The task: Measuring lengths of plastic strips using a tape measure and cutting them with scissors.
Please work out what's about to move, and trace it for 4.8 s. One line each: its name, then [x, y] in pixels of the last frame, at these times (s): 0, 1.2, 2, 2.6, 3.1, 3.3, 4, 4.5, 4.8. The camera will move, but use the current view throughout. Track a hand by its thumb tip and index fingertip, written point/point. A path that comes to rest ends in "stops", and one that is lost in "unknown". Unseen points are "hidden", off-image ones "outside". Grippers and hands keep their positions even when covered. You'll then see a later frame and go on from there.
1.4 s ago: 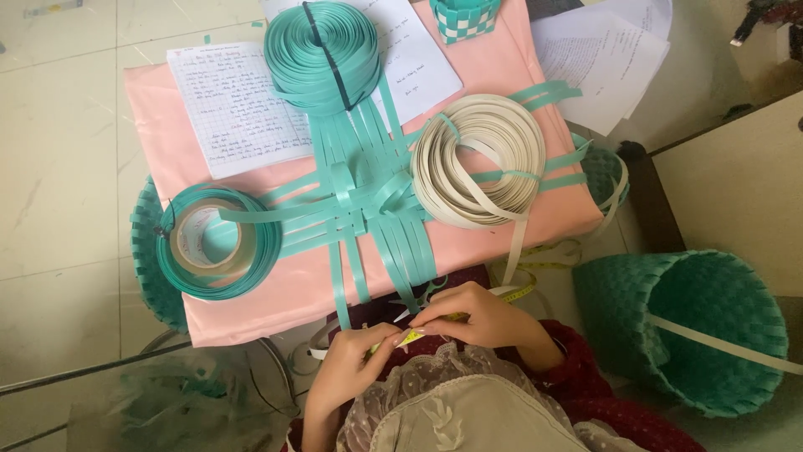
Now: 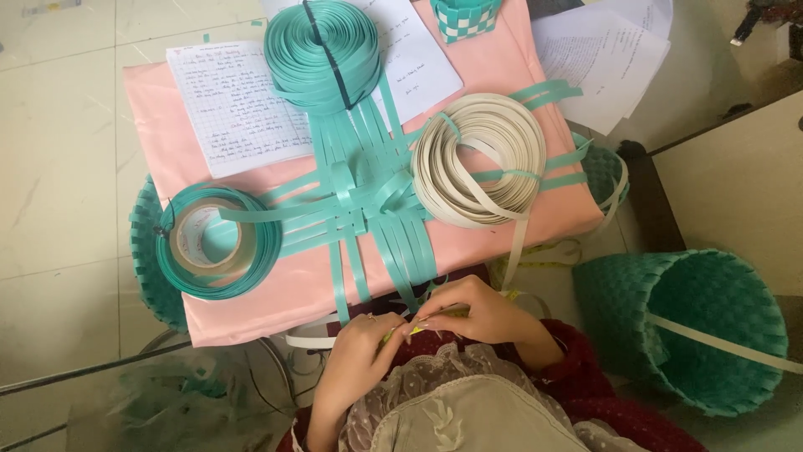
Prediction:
yellow tape measure: [417, 329] [423, 321] [416, 312] [471, 299] [401, 322] [399, 327] [430, 295] [482, 294] [500, 292]
white plastic strip: [314, 342] [433, 309] [449, 302] [490, 304] [398, 318] [391, 323] [486, 344] [526, 314] [544, 292]
left hand: [407, 328]/[407, 336] [372, 325]/[371, 344] [373, 322]/[375, 342] [364, 324]/[363, 346] [378, 328]/[375, 348] [375, 329]/[374, 348] [357, 325]/[358, 344] [355, 331]/[354, 347] [355, 331]/[354, 347]
right hand: [423, 325]/[412, 322] [466, 342]/[448, 303] [445, 309]/[436, 298] [594, 224]/[595, 222] [421, 313]/[399, 297] [417, 320]/[405, 316] [472, 288]/[474, 268] [573, 237]/[581, 235] [653, 221]/[646, 212]

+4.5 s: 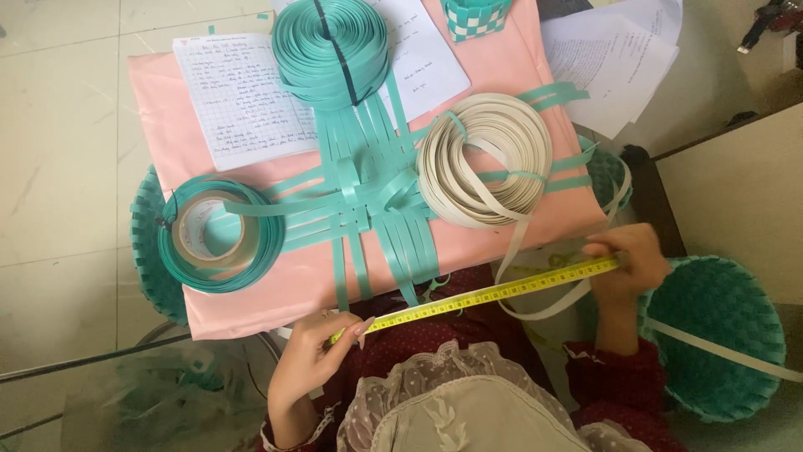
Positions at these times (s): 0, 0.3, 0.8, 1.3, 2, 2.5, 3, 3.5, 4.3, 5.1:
yellow tape measure: [489, 294] [507, 292] [412, 324] [395, 328] [397, 313] [401, 317] [402, 330] [407, 332] [403, 326] [402, 324]
white plastic strip: [533, 315] [551, 293] [486, 310] [392, 323] [399, 320] [404, 325] [402, 337] [407, 337] [403, 331] [292, 337]
left hand: [362, 328]/[360, 343] [362, 328]/[360, 344] [379, 331]/[378, 349] [370, 330]/[374, 340] [354, 324]/[366, 326] [355, 324]/[363, 328] [345, 338]/[345, 348] [344, 348]/[348, 348] [342, 343]/[351, 343] [408, 330]/[405, 329]
right hand: [580, 239]/[588, 238] [661, 226]/[654, 216] [549, 285]/[552, 235] [404, 318]/[430, 337] [435, 303]/[426, 306] [441, 316]/[447, 322] [442, 338]/[439, 338] [455, 323]/[461, 335] [452, 314]/[453, 324] [420, 314]/[426, 328]

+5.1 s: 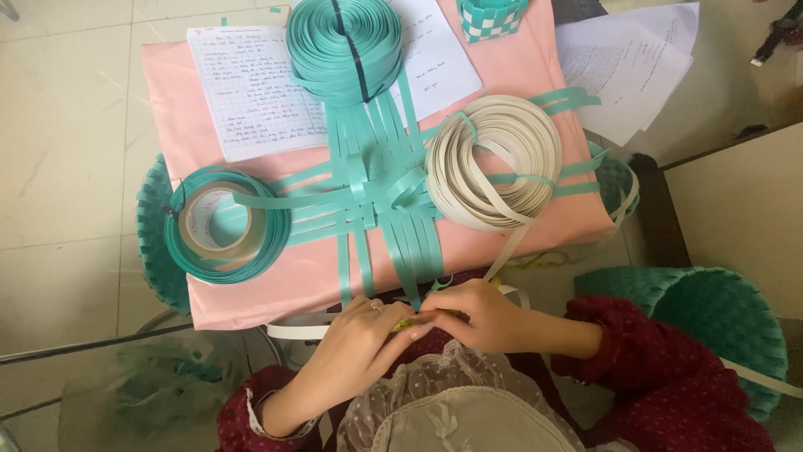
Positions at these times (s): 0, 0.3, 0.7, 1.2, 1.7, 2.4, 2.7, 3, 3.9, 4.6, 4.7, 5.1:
yellow tape measure: [409, 323] [418, 341] [408, 335] [403, 314] [379, 323] [390, 335] [393, 332] [391, 331] [386, 351] [390, 333] [390, 325] [396, 305]
white plastic strip: [299, 331] [307, 327] [408, 329] [403, 321] [280, 336] [397, 342] [393, 338] [392, 337] [369, 350] [237, 344] [230, 344] [221, 340]
left hand: [415, 329]/[412, 328] [411, 333]/[415, 342] [328, 343]/[343, 342] [326, 323]/[339, 327] [391, 324]/[399, 322] [329, 340]/[328, 362] [320, 339]/[324, 358] [317, 338]/[320, 356] [353, 348]/[376, 320] [342, 344]/[353, 350] [335, 336]/[345, 344] [323, 321]/[330, 336]
right hand: [427, 314]/[432, 327] [426, 333]/[436, 349] [479, 325]/[488, 338] [469, 302]/[489, 319] [401, 312]/[413, 328] [450, 325]/[480, 345] [462, 331]/[460, 341] [465, 327]/[464, 340] [409, 340]/[417, 356] [434, 323]/[440, 339] [445, 310]/[449, 323] [466, 288]/[464, 301]

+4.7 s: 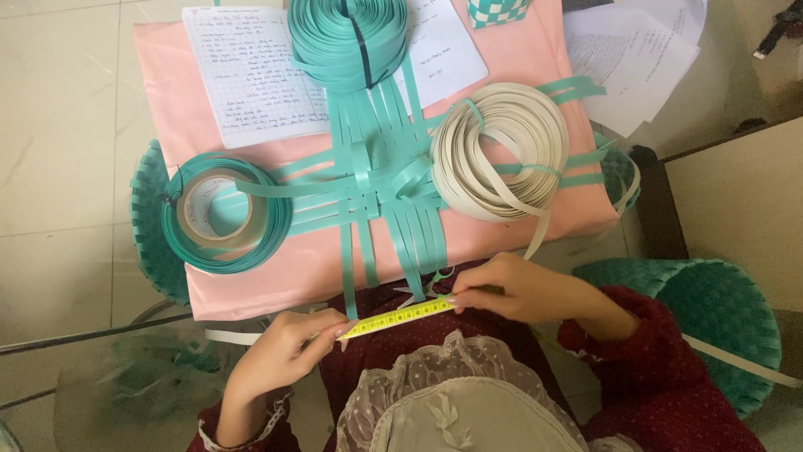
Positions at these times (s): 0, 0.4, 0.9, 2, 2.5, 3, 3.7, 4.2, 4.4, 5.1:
yellow tape measure: [398, 318] [403, 296] [405, 282] [445, 270] [455, 266] [454, 265] [461, 259] stops
white plastic strip: [235, 336] [225, 332] [218, 332] [292, 311] [294, 312] [294, 313] [295, 312] [295, 314] [295, 312] [302, 312]
green-handled scissors: [429, 290] [429, 290] [429, 290] [429, 290] [429, 290] [429, 290] [429, 290] [449, 292] [455, 299] [512, 314]
left hand: [341, 328]/[351, 337] [329, 313]/[335, 328] [326, 297]/[336, 310] [457, 277]/[447, 266] [439, 269]/[452, 275] [435, 271]/[449, 273] [432, 265]/[447, 267] stops
right hand: [454, 302]/[458, 316] [475, 280]/[473, 293] [483, 260]/[480, 272] [473, 258]/[465, 267] [472, 258]/[460, 264] [471, 259]/[461, 266] [448, 294]/[440, 282] [467, 299]/[446, 273] [464, 311]/[445, 282] [479, 353]/[477, 332]

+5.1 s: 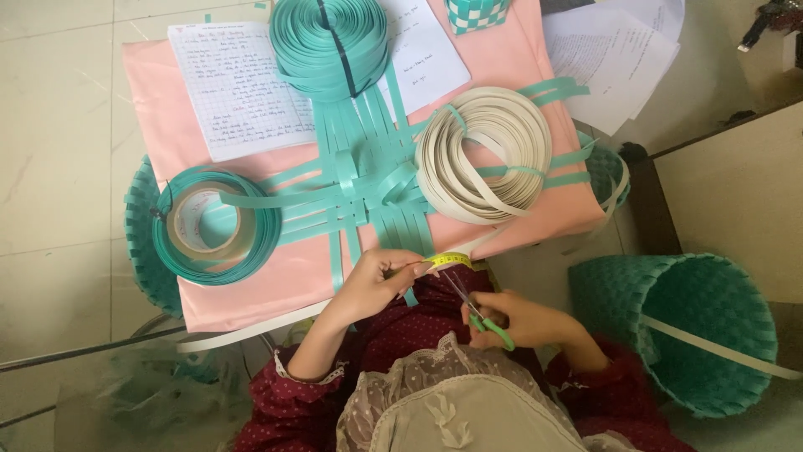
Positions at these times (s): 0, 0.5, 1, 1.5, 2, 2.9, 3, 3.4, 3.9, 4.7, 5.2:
yellow tape measure: [450, 259] [453, 257] [450, 256] [450, 256] [446, 242] [445, 245] [444, 245] [442, 243] stops
green-handled scissors: [476, 313] [452, 297] [444, 294] [439, 295] [440, 294] [446, 295] [446, 295] [439, 295] [436, 295] stops
left hand: [419, 265]/[435, 270] [421, 264]/[438, 268] [420, 264]/[434, 270] [418, 265]/[433, 269] [412, 253]/[424, 257] [419, 262]/[431, 279] [421, 262]/[430, 281] [416, 261]/[425, 280] [415, 262]/[421, 285] [407, 258]/[417, 277] [408, 257]/[417, 273]
right hand: [466, 353]/[465, 333] [435, 322]/[431, 293] [431, 316]/[429, 288] [432, 317]/[430, 294] [430, 318]/[434, 301] [432, 318]/[433, 299] [432, 320]/[434, 299] [428, 316]/[429, 299] [428, 319]/[431, 302] [424, 315]/[426, 297] [420, 308]/[423, 296]

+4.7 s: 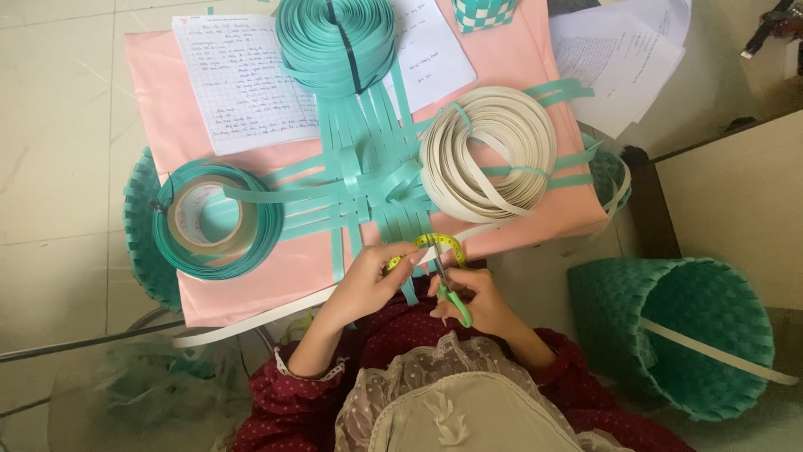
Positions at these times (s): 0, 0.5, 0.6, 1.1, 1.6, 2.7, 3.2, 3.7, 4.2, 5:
yellow tape measure: [443, 239] [442, 239] [442, 240] [441, 241] [441, 243] [404, 265] [416, 270] [419, 268] [412, 275] [403, 310]
white plastic strip: [291, 308] [290, 304] [290, 304] [288, 305] [287, 307] [286, 320] [292, 320] [292, 322] [293, 327] [301, 323]
green-handled scissors: [447, 289] [445, 288] [445, 287] [443, 287] [443, 287] [413, 328] [430, 303] [437, 290] stops
left hand: [413, 255]/[421, 273] [413, 253]/[422, 270] [413, 255]/[422, 269] [411, 255]/[423, 272] [414, 255]/[423, 271] [402, 282]/[404, 247] [386, 276]/[406, 254] [389, 281]/[401, 256] [386, 278]/[406, 260] [416, 308]/[429, 283]
right hand: [427, 312]/[429, 294] [423, 305]/[426, 293] [423, 305]/[426, 291] [418, 304]/[422, 294] [418, 302]/[425, 291] [416, 343]/[401, 312] [446, 323]/[426, 276] [449, 299]/[435, 269] [453, 300]/[452, 305] [428, 286]/[419, 276]

